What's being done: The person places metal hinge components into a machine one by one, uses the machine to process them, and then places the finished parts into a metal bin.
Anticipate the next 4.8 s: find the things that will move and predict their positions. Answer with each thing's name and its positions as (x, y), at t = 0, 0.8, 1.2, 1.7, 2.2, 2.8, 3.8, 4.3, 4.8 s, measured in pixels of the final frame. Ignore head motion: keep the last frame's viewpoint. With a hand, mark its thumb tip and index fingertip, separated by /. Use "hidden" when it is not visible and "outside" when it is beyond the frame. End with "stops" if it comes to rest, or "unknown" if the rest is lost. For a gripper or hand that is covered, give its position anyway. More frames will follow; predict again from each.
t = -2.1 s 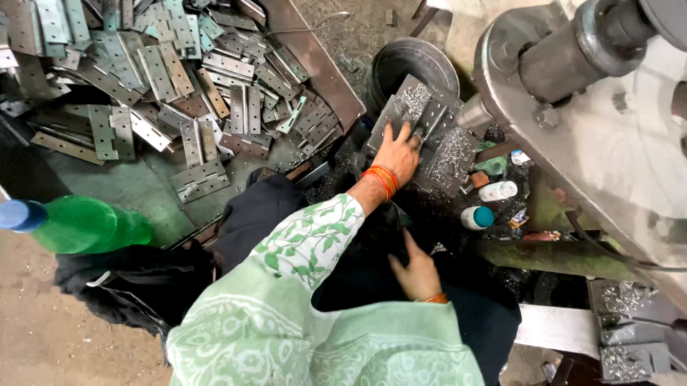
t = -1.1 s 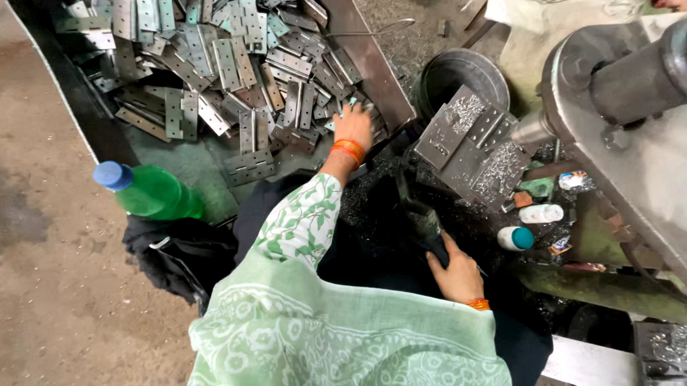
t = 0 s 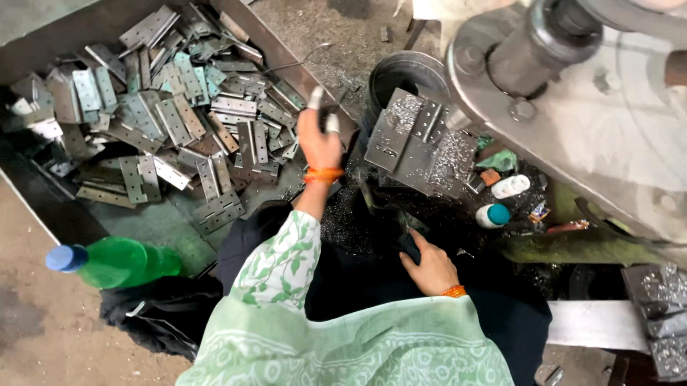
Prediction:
metal lever with black grip: (395, 223) (403, 228) (395, 237) (393, 239) (398, 233) (399, 233) (394, 236) (403, 230) (410, 227)
dark steel hinge: (428, 121) (428, 121) (432, 113) (435, 109) (434, 105) hidden hidden hidden hidden
steel hinge with holes: (325, 116) (411, 159) (413, 154) (417, 147) (424, 136) (426, 128) (432, 128) (411, 167) (414, 177)
left hand: (331, 120)/(319, 98) (410, 178)/(412, 162) (409, 179)/(410, 166) (410, 180)/(406, 170) (410, 171)/(410, 163) (411, 157)/(410, 151) (417, 158)/(418, 147) (395, 200)/(399, 184) (403, 187)/(411, 172)
right hand: (401, 255)/(412, 228) (400, 259)/(413, 231) (391, 272)/(411, 238) (387, 276)/(406, 242) (398, 269)/(413, 235) (396, 266)/(409, 235) (388, 276)/(406, 241) (399, 259)/(413, 230) (419, 232)/(439, 206)

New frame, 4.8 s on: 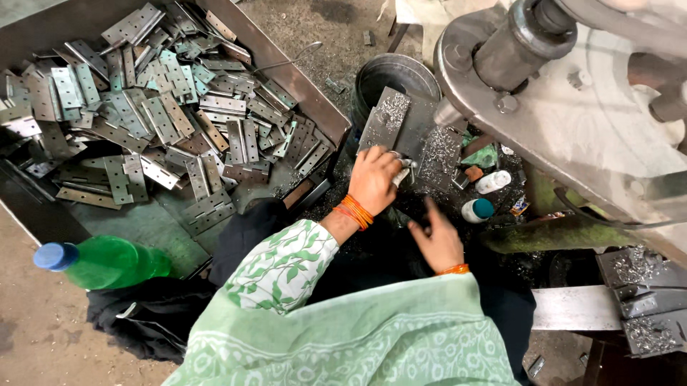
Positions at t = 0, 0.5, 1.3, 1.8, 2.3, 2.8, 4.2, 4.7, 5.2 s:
metal lever with black grip: (401, 219) (393, 226) (382, 235) (390, 231) (397, 221) (397, 219) (395, 220) (388, 212) (389, 211)
steel hinge with holes: (404, 169) (413, 165) (402, 145) (411, 140) (412, 134) (415, 126) (418, 120) stops
left hand: (393, 180)/(400, 165) (386, 156)/(394, 135) (394, 178)/(395, 165) (403, 163)/(402, 155) (402, 159)/(402, 149) (403, 151)/(401, 145) (353, 124)/(344, 110) (301, 152)/(293, 143) (295, 149)/(272, 143)
right hand: (410, 224)/(428, 197) (420, 190)/(428, 167) (376, 273)/(394, 242) (387, 263)/(403, 232) (395, 253)/(407, 223) (392, 254)/(404, 223) (402, 249)/(412, 219) (401, 238)/(408, 216) (401, 239)/(407, 217)

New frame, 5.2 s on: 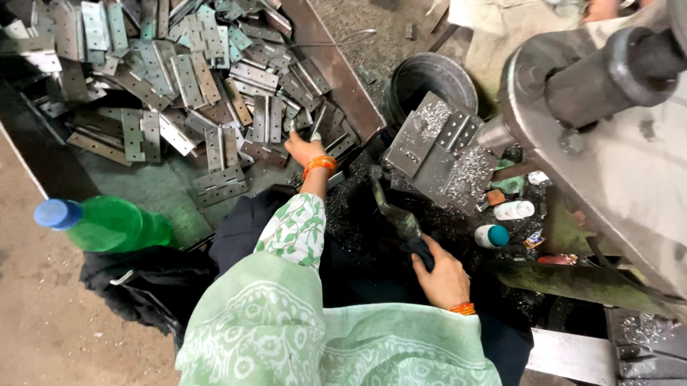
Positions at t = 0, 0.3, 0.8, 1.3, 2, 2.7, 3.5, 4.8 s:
metal lever with black grip: (406, 225) (406, 226) (405, 232) (412, 236) hidden hidden hidden (577, 384)
shiny steel hinge: (306, 127) (299, 122) (406, 136) (423, 166) (429, 163) (429, 162) (468, 201) (468, 201)
left hand: (314, 139)/(292, 128) (307, 135)/(289, 122) (396, 156)/(411, 149) (405, 217)/(417, 214) (397, 167)/(406, 143) (396, 173)/(411, 147) (374, 174)/(387, 153) (321, 174)/(318, 158)
right hand: (414, 257)/(423, 234) (412, 256)/(421, 234) (408, 258)/(418, 238) (406, 257)/(416, 236) (409, 188)/(427, 179) (406, 186)/(423, 161) (508, 311)/(518, 277) outside

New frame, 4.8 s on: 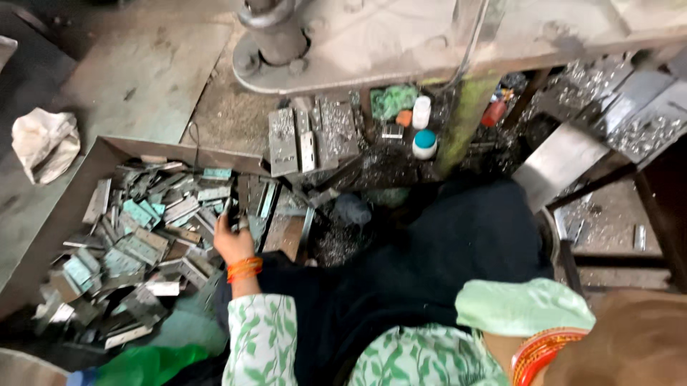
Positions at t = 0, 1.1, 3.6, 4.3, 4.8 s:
left hand: (241, 218)/(229, 211) (237, 224)/(225, 215) (281, 200)/(270, 185) (303, 191)/(291, 173) (318, 177)/(313, 166)
right hand: outside/(669, 331) outside unknown

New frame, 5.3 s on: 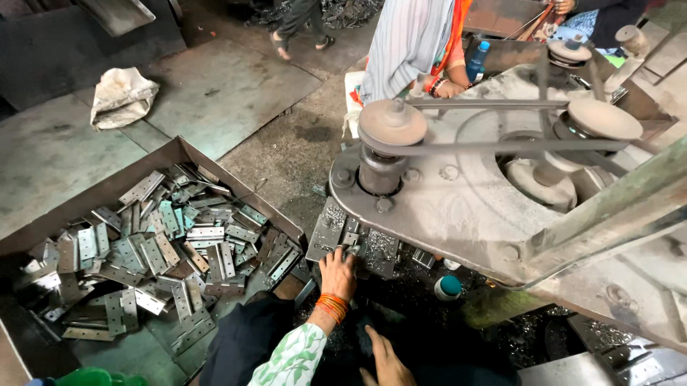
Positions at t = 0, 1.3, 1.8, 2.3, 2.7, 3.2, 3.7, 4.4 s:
metal lever with black grip: (362, 325) (365, 327) (364, 323) (364, 313) (367, 343) (370, 340) (370, 334) (366, 338)
shiny steel hinge: (349, 242) (363, 253) (350, 245) (350, 242) (353, 229) (363, 225) (357, 235) (359, 222)
left hand: (348, 270)/(351, 255) (366, 283)/(372, 263) (354, 276)/(358, 261) (349, 265)/(349, 252) (349, 261)/(349, 248) (355, 250)/(358, 237) (354, 250)/(356, 239) (357, 238)/(358, 225)
right hand: (363, 371)/(370, 324) (366, 372)/(373, 325) (368, 366)/(380, 321) (361, 341)/(381, 326) (365, 378)/(386, 354) (368, 373)/(388, 349) (369, 373)/(387, 343) (363, 374)/(382, 341)

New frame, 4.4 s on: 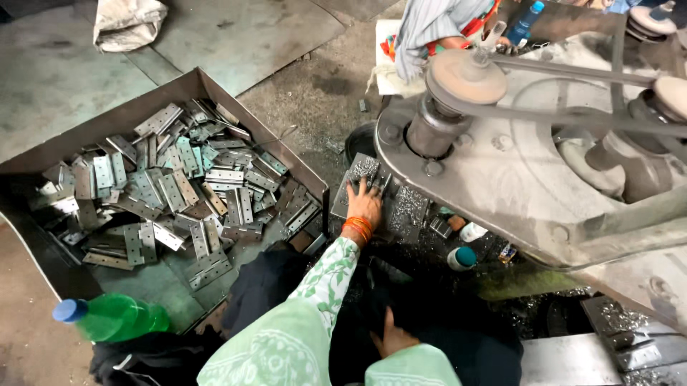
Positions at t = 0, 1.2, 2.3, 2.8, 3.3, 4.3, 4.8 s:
metal lever with black grip: (376, 298) (383, 284) hidden hidden (387, 273) (381, 294) (383, 285)
shiny steel hinge: (384, 186) (384, 190) (370, 217) (386, 223) (380, 206) (378, 199) (381, 189)
left hand: (378, 201)/(379, 189) (375, 219)/(376, 208) (371, 223)/(368, 215) (364, 220)/(363, 202) (377, 224)/(376, 210) (374, 220)/(373, 211) (374, 213)/(373, 206)
right hand: (371, 330)/(391, 302) (378, 317)/(396, 289) (408, 260)/(421, 238) (402, 247)/(405, 233) (385, 291)/(397, 267) (378, 324)/(396, 299) (380, 312)/(396, 291)

